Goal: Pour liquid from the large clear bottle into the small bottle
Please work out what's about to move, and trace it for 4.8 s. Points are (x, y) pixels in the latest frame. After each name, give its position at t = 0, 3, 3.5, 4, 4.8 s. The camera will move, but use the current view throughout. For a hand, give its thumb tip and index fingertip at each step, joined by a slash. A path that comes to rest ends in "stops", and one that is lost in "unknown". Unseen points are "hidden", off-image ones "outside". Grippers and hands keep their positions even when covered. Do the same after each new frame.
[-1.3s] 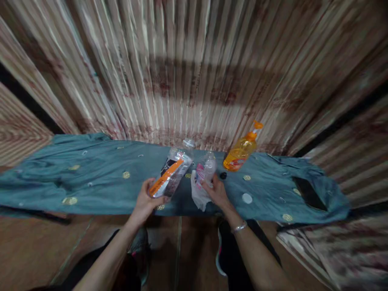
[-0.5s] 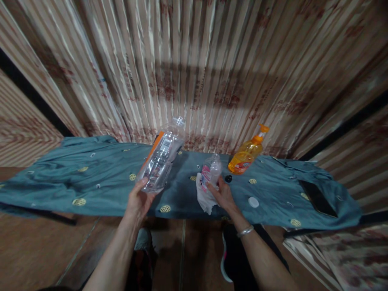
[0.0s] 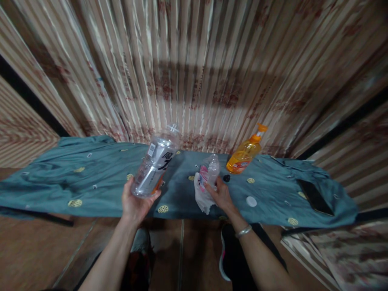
large clear bottle with orange label: (156, 162) hidden (164, 175) (164, 174) (164, 172)
right hand: (206, 182)/(208, 178) (207, 180)/(213, 169) (202, 179)/(221, 162) (198, 174)/(217, 160) (199, 175)/(213, 161)

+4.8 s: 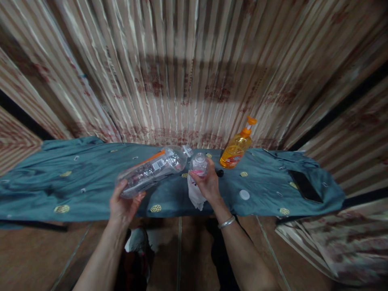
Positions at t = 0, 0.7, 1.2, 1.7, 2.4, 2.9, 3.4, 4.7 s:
large clear bottle with orange label: (153, 171) (149, 173) (143, 174) (143, 174) (141, 176) (137, 177) (136, 177) (139, 172)
left hand: (132, 179)/(132, 172) (127, 180)/(125, 173) (119, 181)/(119, 173) (120, 183)/(118, 175) (117, 182)/(117, 177) (115, 185)/(115, 180) (115, 184)/(112, 177) (118, 180)/(112, 164)

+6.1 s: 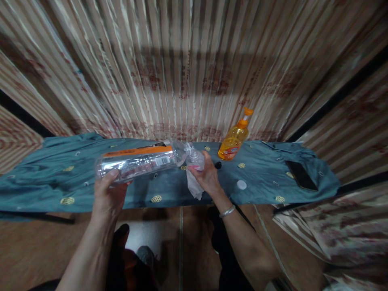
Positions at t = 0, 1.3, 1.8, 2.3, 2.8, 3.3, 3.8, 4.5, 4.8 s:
large clear bottle with orange label: (139, 163) (140, 162) (140, 162) (140, 161) (140, 161) (142, 161) (151, 160) stops
left hand: (120, 168)/(113, 155) (125, 168)/(118, 160) (125, 167)/(116, 155) (126, 167)/(118, 161) (126, 168)/(118, 159) (127, 168)/(117, 153) (131, 167)/(130, 166) (130, 167)/(129, 158) (131, 167)/(125, 157)

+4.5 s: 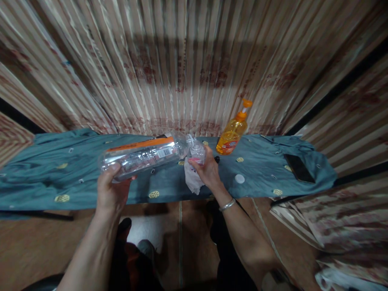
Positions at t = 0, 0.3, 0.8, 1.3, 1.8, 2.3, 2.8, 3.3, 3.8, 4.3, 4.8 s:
left hand: (122, 163)/(121, 154) (123, 164)/(117, 153) (123, 163)/(112, 147) (123, 163)/(110, 146) (123, 163)/(110, 146) (124, 161)/(110, 144) (126, 161)/(110, 144) (125, 162)/(106, 141) (125, 161)/(104, 139) (125, 161)/(106, 140) (127, 160)/(108, 139)

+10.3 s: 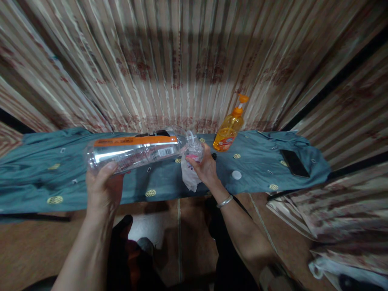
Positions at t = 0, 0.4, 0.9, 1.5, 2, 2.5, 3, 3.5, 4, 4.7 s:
left hand: (121, 161)/(98, 138) (122, 161)/(100, 138) (122, 161)/(99, 137) (121, 161)/(98, 136) (122, 161)/(96, 136) (121, 161)/(97, 136) (122, 160)/(99, 135) (123, 161)/(101, 136) (125, 161)/(104, 137) (125, 161)/(109, 140)

